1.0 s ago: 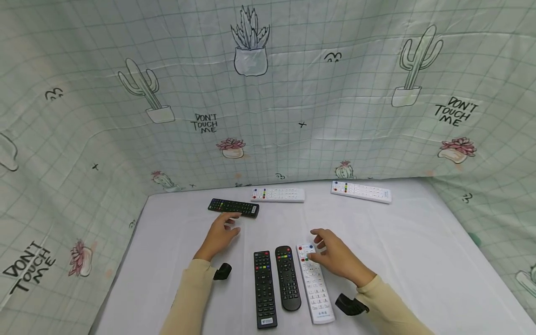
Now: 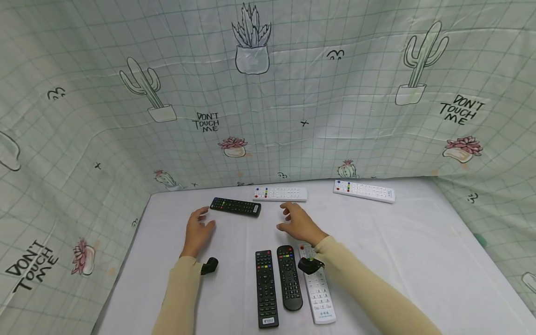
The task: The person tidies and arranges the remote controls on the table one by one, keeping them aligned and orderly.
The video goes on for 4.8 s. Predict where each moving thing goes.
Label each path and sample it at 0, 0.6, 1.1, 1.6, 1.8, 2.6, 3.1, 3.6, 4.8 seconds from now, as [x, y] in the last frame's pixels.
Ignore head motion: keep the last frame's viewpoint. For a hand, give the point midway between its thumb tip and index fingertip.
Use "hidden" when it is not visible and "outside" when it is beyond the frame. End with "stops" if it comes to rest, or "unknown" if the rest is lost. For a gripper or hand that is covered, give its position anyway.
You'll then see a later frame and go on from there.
black remote control: [235, 207] [235, 207] [235, 207] [235, 207] [236, 207] [248, 214] [262, 216] [278, 222] [316, 239]
left hand: [214, 214] [214, 209] [215, 207] [217, 207] [218, 207] [225, 211] [240, 212] [254, 217] [289, 224]
right hand: [281, 216] [271, 213] [265, 212] [260, 212] [259, 212] [272, 215] [290, 218] [308, 224] [343, 252]

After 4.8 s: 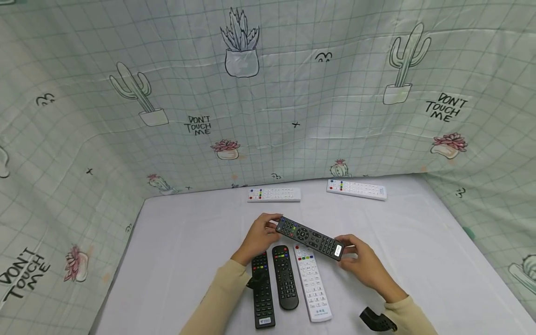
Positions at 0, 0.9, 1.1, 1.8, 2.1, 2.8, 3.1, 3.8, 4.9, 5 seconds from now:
black remote control: [310, 238] [332, 257] [335, 261] [337, 270] [339, 271] [341, 276] stops
left hand: [283, 224] [308, 230] [313, 232] [319, 237] [323, 239] [326, 243] [327, 243] [328, 244] [291, 220] [285, 218]
right hand: [337, 250] [352, 273] [354, 277] [352, 286] [354, 290] [353, 295] [353, 295] [354, 295] [343, 248] [340, 244]

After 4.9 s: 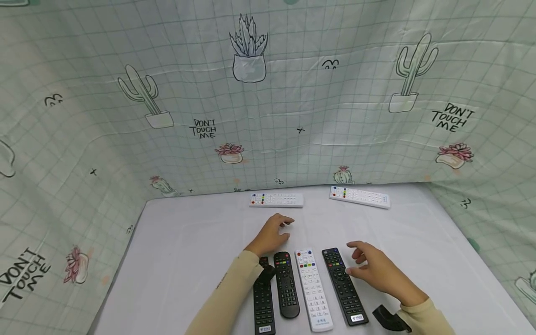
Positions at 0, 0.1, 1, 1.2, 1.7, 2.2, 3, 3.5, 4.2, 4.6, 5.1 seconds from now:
white remote control: [276, 200] [276, 200] [276, 200] [276, 200] [276, 200] [276, 200] [278, 202] [281, 209] [299, 219] [313, 227] [330, 237]
left hand: [294, 226] [287, 224] [246, 210] [243, 208] [246, 206] [251, 203] [257, 204] [257, 208] [273, 215] [287, 220] [301, 226]
right hand: [347, 256] [343, 251] [317, 212] [313, 206] [308, 201] [304, 200] [303, 202] [307, 210] [327, 225] [342, 234] [359, 247]

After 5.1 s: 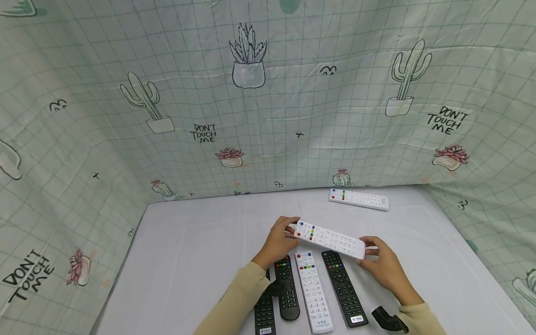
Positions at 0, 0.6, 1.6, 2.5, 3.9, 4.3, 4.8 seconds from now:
white remote control: [330, 239] [340, 248] [358, 262] [367, 274] [374, 284] stops
left hand: [301, 228] [311, 232] [331, 236] [344, 241] [356, 249] [356, 250] [349, 242]
right hand: [359, 249] [370, 261] [385, 281] [389, 296] [389, 309] [388, 308] [393, 271]

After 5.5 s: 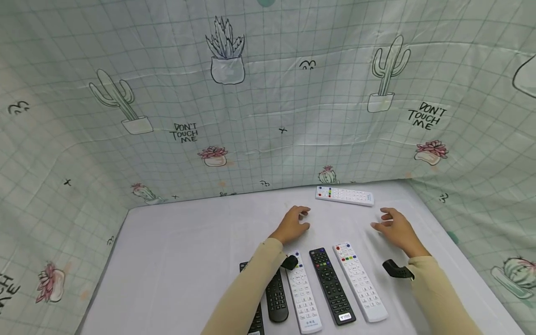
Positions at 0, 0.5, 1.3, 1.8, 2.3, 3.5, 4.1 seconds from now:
white remote control: [344, 195] [344, 195] [343, 196] [340, 200] [339, 207] [317, 223] [310, 236]
left hand: [310, 216] [307, 208] [312, 202] [315, 202] [314, 204] [290, 217] [283, 228]
right hand: [377, 216] [375, 202] [365, 201] [363, 205] [362, 212] [345, 229] [340, 243]

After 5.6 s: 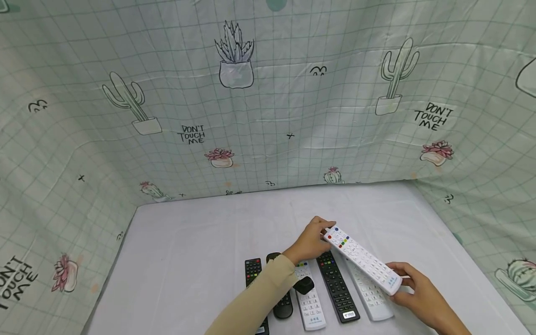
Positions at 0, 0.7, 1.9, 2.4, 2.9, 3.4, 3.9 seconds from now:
white remote control: [362, 260] [377, 263] [393, 280] stops
left hand: [333, 232] [349, 233] [371, 244] [371, 245] [372, 247] [373, 247] [356, 234]
right hand: [388, 278] [402, 285] [410, 304] [408, 306] [408, 308] [406, 307] [407, 293]

